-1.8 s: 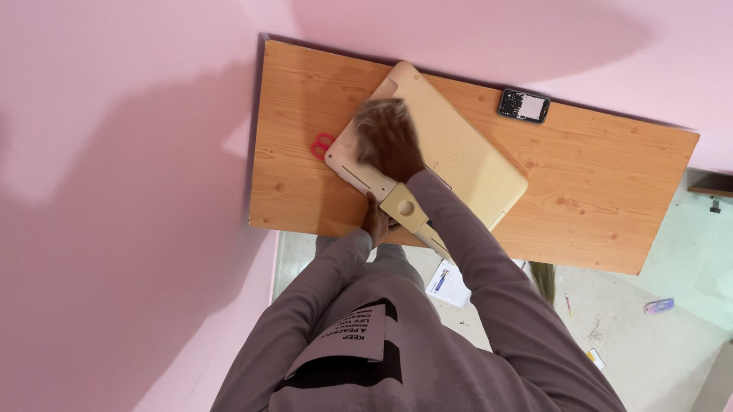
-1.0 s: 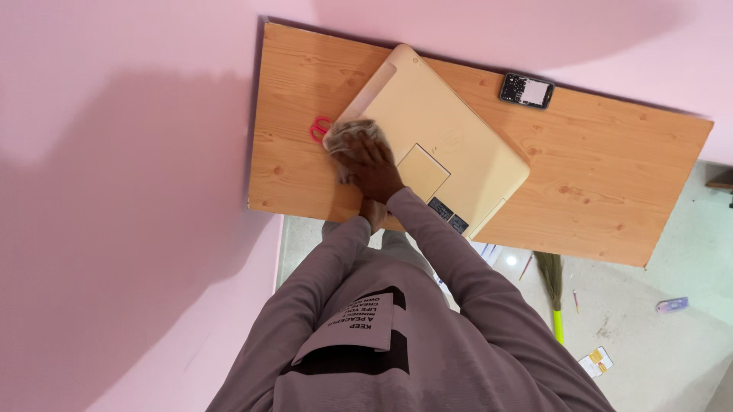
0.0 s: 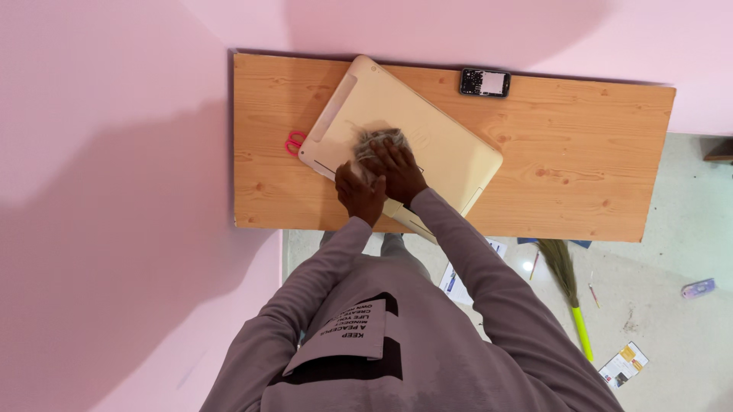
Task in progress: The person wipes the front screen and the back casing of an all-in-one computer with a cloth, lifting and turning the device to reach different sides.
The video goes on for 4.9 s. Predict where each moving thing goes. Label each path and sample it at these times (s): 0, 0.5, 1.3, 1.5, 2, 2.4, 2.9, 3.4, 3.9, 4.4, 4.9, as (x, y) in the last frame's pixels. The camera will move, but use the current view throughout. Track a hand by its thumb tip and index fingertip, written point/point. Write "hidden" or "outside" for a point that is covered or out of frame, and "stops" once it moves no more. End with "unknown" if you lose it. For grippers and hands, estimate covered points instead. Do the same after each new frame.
white all-in-one computer: (401, 151) (412, 148) (410, 144) (413, 148) (416, 154) (429, 166) stops
grey cleaning cloth: (380, 150) (485, 143) (481, 136) (496, 158) (441, 225) (414, 172) (451, 201) (428, 186) (430, 195) (422, 213) (410, 210)
left hand: (381, 179)/(349, 164) (381, 185)/(383, 153) (382, 185)/(383, 155) (381, 188)/(382, 159) (381, 193)/(382, 164) (365, 189)/(366, 161) stops
right hand: (377, 177)/(367, 157) (468, 137)/(488, 129) (460, 133)/(480, 119) (478, 151)/(501, 149) (422, 211)/(453, 220) (381, 188)/(400, 164) (425, 211)/(446, 195) (399, 207)/(412, 182) (408, 211)/(418, 191) (405, 230)/(405, 209) (398, 215)/(401, 201)

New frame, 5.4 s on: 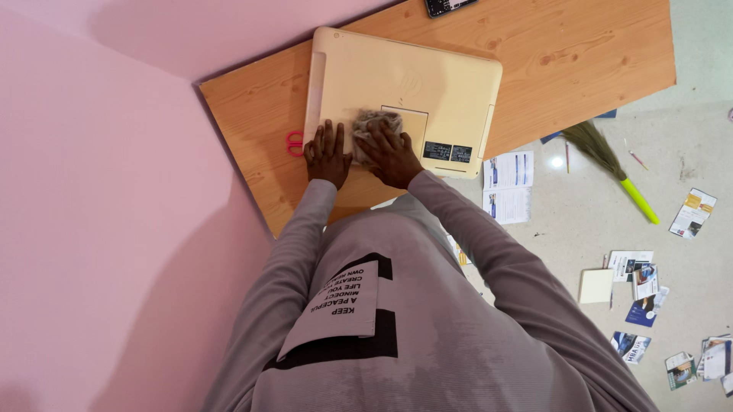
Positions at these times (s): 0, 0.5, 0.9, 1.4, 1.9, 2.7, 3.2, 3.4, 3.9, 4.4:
white all-in-one computer: (402, 104) (402, 101) (398, 104) (403, 101) (399, 102) (412, 102) (406, 103) (392, 92) (353, 3) (330, 16)
grey cleaning cloth: (376, 130) (441, 133) (406, 140) (412, 140) (365, 133) (494, 162) (524, 148) (528, 101) outside outside
left hand: (352, 153)/(340, 124) (351, 151)/(338, 124) (349, 154)/(337, 124) (348, 154)/(339, 125) (346, 155)/(339, 127) (330, 141)/(306, 134) (305, 125)/(301, 136) (279, 121)/(278, 146) outside/(189, 14) (171, 12)/(202, 34)
right hand: (375, 163)/(369, 132) (414, 160)/(428, 129) (388, 168)/(385, 141) (409, 164)/(398, 150) (363, 158)/(353, 139) (488, 150)/(496, 155) (512, 143)/(517, 135) (520, 95)/(518, 91) outside outside

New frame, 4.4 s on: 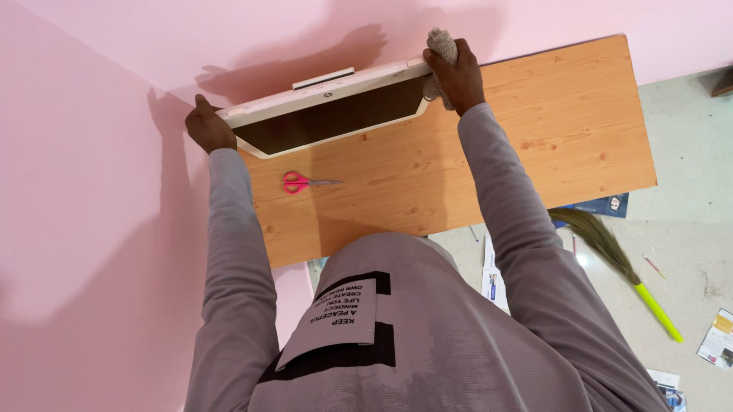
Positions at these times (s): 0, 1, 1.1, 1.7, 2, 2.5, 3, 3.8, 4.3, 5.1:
white all-in-one computer: (331, 111) (345, 106) (346, 106) (339, 109) (340, 109) (349, 105) (336, 109) (330, 107) (338, 106) (376, 80)
grey cleaning cloth: (440, 59) (289, 90) (304, 83) (369, 52) (382, 62) (245, 99) (358, 65) (424, 157) (427, 110) (473, 58)
left hand: (198, 100)/(222, 117) (218, 104)/(233, 111) (219, 105)/(233, 111) (205, 106)/(218, 114) (210, 95)/(221, 108) (218, 97)/(223, 107) (205, 97)/(214, 104) (202, 95)/(201, 99) (237, 108)/(224, 99) (256, 142)/(268, 121)
right hand: (427, 52)/(439, 52) (295, 110)/(283, 95) (315, 104)/(303, 94) (372, 81)/(357, 59) (386, 83)/(369, 54) (253, 122)/(229, 97) (372, 82)/(352, 67) (425, 159)/(436, 144) (427, 96)/(438, 69) (453, 49)/(480, 31)

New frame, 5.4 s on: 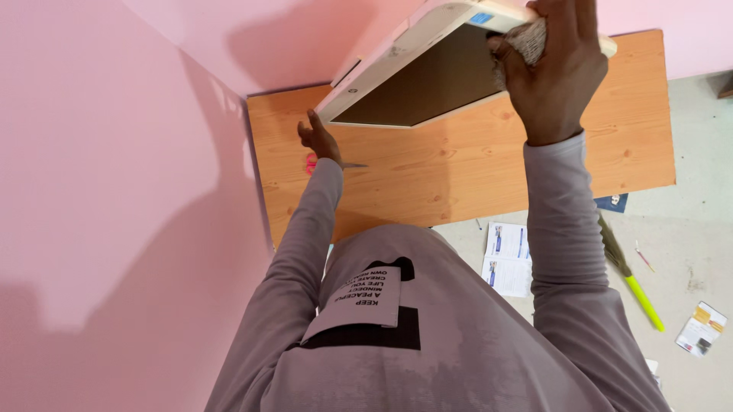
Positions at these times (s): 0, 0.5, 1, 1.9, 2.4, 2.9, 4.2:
white all-in-one computer: (441, 69) (395, 79) (384, 81) (380, 73) (386, 72) (391, 84) (389, 75)
grey cleaning cloth: (521, 48) (406, 57) (446, 92) (450, 85) (442, 94) (466, 25) (493, 81)
left hand: (309, 111)/(298, 122) (356, 68)/(348, 46) (373, 61)/(362, 40) (377, 68)/(354, 37) (376, 59)/(351, 25) (381, 73)/(357, 42) (386, 58)/(368, 28)
right hand: (495, 47)/(529, 23) (392, 58)/(415, 32) (435, 92)/(459, 73) (477, 70)/(461, 53) (434, 100)/(456, 77) (514, 32)/outside (524, 85)/(505, 76)

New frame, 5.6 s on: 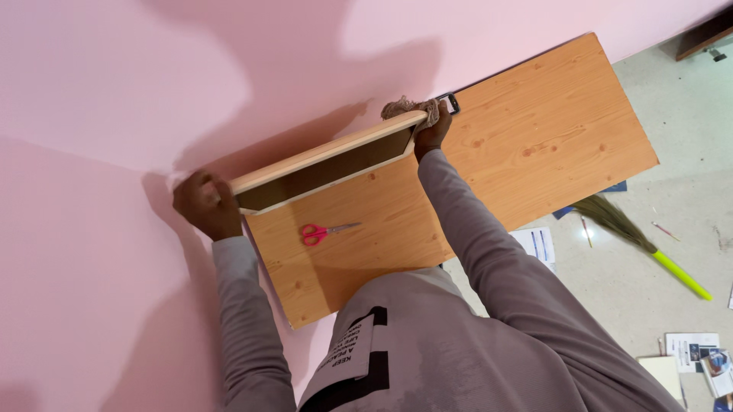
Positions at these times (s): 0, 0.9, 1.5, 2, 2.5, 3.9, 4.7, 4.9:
grey cleaning cloth: (412, 112) (401, 109) (402, 119) (294, 185) (395, 137) (404, 161) (419, 142) (376, 131)
left hand: (220, 182)/(213, 176) (317, 171)/(293, 160) (299, 152)/(295, 141) (289, 144)/(305, 133) (295, 150)/(311, 135) stops
right hand: (447, 104)/(432, 105) (430, 98)/(412, 103) (391, 119)/(412, 104) (301, 208)/(285, 194) (372, 150)/(389, 126) (387, 172)/(404, 152) (408, 135)/(429, 129) (347, 153)/(355, 129)

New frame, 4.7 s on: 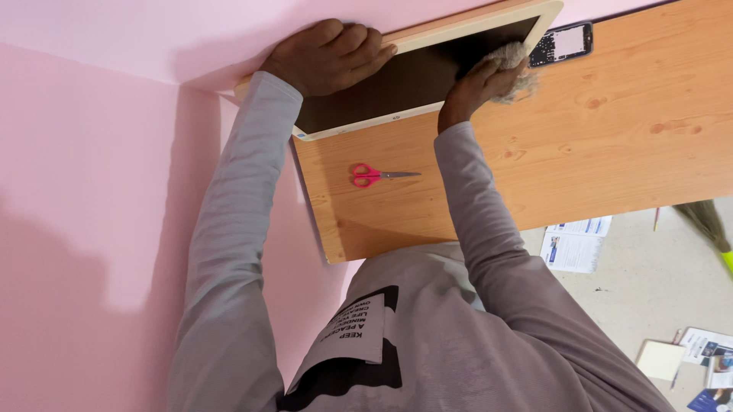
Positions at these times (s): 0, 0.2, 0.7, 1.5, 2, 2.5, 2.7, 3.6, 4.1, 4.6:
white all-in-one computer: (401, 76) (400, 77) (402, 74) (382, 83) (362, 83) (385, 88) (379, 86) (380, 88) (385, 81) (382, 72)
grey cleaning cloth: (510, 71) (462, 46) (540, 40) (316, 124) (499, 40) (323, 137) (358, 135) (467, 41) (508, 87) (465, 46)
left hand: (366, 53)/(389, 39) (362, 55)/(382, 40) (367, 52)/(391, 40) (340, 57)/(364, 41) (339, 64)/(351, 47) (352, 76)/(367, 59) (348, 80)/(368, 62) (350, 62)/(353, 54) (353, 58)/(359, 44) (283, 72)/(272, 57)
right hand: (499, 60)/(527, 56) (417, 70)/(436, 38) (504, 56)/(542, 33) (317, 116)/(312, 122) (450, 54)/(495, 36) (320, 167)/(305, 159) (366, 155)/(357, 148) (413, 68)/(438, 40) (501, 72)/(515, 71) (441, 40)/(485, 34)

